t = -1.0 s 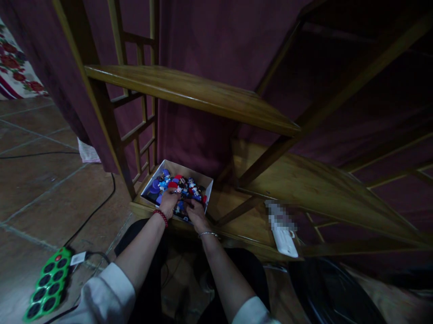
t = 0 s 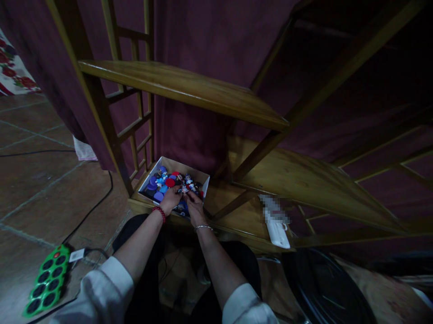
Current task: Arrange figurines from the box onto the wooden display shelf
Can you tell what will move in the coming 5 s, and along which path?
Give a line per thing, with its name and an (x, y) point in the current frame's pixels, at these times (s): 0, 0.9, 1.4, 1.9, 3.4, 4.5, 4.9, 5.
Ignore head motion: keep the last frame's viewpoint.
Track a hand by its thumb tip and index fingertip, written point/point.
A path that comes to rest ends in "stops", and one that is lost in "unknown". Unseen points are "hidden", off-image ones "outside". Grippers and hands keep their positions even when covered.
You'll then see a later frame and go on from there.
small white and black figurine: (185, 190) (191, 189) (192, 190) (192, 190) (193, 189) (192, 187) (199, 190) (200, 189)
right hand: (184, 194)/(184, 189) (189, 193)/(188, 191) (189, 193)/(188, 193) (189, 194)/(189, 193) (188, 194)/(189, 194) (192, 190)/(194, 186) (197, 189)/(197, 187) (198, 189)/(199, 186)

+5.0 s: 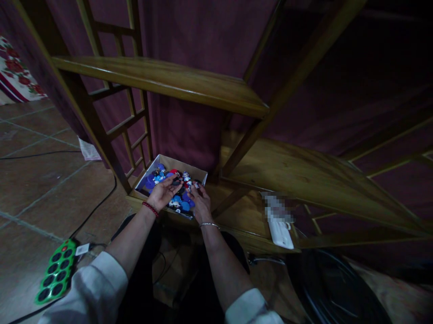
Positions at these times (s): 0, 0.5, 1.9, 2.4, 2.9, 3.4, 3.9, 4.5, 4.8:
black round figurine base: (176, 183) (177, 187) (180, 191) (184, 192) stops
left hand: (174, 180)/(176, 177) (176, 185)/(176, 182) (176, 189)/(181, 183) (181, 190)/(183, 185) (182, 186)/(181, 184) (182, 186)/(181, 185) (183, 187)/(183, 184) (182, 186)/(181, 186) (181, 183)/(182, 185)

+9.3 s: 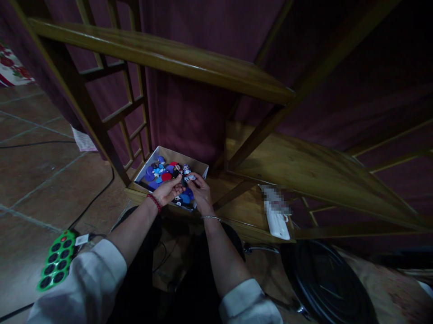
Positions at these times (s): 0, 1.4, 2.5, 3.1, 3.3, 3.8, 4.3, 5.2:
black round figurine base: (184, 183) (184, 182) (177, 184) (175, 185) (178, 183) (187, 181) stops
right hand: (188, 180)/(189, 174) (188, 180)/(189, 175) (179, 181)/(180, 176) (178, 183)/(179, 176) (182, 181)/(182, 173) (191, 177)/(191, 171) (188, 178)/(187, 174) (187, 179)/(187, 173)

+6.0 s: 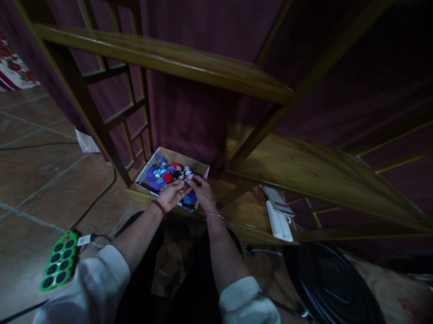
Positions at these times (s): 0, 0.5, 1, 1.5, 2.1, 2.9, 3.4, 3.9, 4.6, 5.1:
small white and black figurine: (189, 177) (189, 178) (186, 176) (184, 180) (188, 178) (184, 177) (185, 179) (185, 175) (177, 177) (180, 179)
black round figurine base: (186, 184) (185, 185) (184, 184) (183, 187) (185, 185) (180, 183) (181, 185) (182, 180) (171, 187) (174, 190)
left hand: (185, 183)/(187, 179) (184, 184)/(185, 182) (182, 183)/(183, 179) (181, 180)/(181, 180) (184, 180)/(185, 179) (180, 185)/(182, 179) (180, 185)/(181, 182) (182, 184)/(182, 177) (171, 181)/(171, 180) (174, 184)/(175, 182)
right hand: (189, 181)/(188, 176) (188, 183)/(187, 179) (189, 182)/(189, 174) (187, 183)/(187, 179) (187, 183)/(188, 178) (183, 182)/(183, 177) (183, 183)/(183, 178) (185, 181)/(184, 175) (177, 182)/(174, 176) (180, 184)/(175, 177)

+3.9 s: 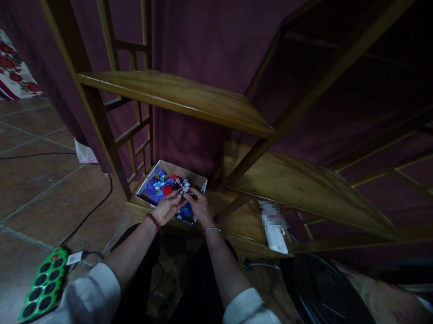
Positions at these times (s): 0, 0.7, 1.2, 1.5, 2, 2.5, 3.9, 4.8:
small white and black figurine: (185, 189) (179, 192) (184, 195) (198, 197) (224, 202) (238, 198) (241, 211) (275, 201)
black round figurine base: (183, 194) (174, 202) (179, 206) (194, 208) (219, 213) (230, 208) (231, 220) (273, 210)
left hand: (182, 198)/(183, 191) (174, 196)/(174, 195) (178, 200)/(180, 198) (195, 205)/(193, 200) (225, 219)/(223, 205) (241, 227)/(233, 196) (243, 237)/(238, 204) (289, 227)/(278, 201)
right hand: (185, 195)/(184, 190) (179, 197)/(176, 190) (184, 200)/(179, 194) (197, 204)/(190, 196) (224, 211)/(214, 200) (238, 208)/(230, 194) (239, 218)/(235, 205) (281, 226)/(276, 198)

